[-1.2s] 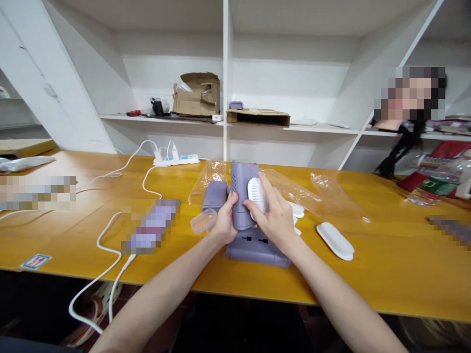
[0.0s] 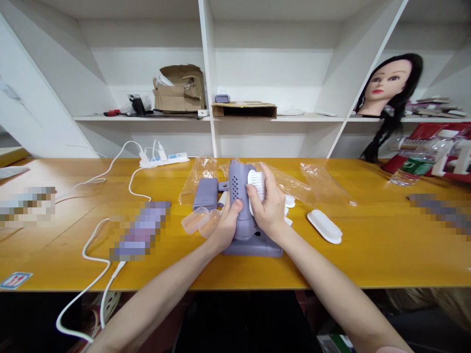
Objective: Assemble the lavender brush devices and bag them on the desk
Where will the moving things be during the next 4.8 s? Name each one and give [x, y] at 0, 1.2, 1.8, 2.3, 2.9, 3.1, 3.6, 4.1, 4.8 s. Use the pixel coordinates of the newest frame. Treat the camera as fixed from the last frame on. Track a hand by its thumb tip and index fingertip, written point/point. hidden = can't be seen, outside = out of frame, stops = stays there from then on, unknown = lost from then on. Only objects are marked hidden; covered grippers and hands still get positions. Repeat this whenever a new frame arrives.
lavender brush device with white oval brush head: [244, 198] [234, 193] [235, 191] [237, 205] [239, 223] [240, 223] [239, 227] [243, 228] [236, 237]
small white cylindrical insert: hidden [273, 200] [273, 194] [288, 165] [272, 190] [270, 189] [266, 195] [270, 199] [257, 205]
left hand: [236, 198]/[240, 185] [221, 184]/[240, 183] [238, 204]/[226, 177] unknown
right hand: [251, 186]/[258, 163] [280, 217]/[276, 213] [279, 198]/[277, 200] [292, 167]/[287, 150] [270, 188]/[264, 176] [268, 187]/[265, 175] [266, 198]/[255, 185] [270, 200]/[257, 186] [257, 206]/[246, 195]

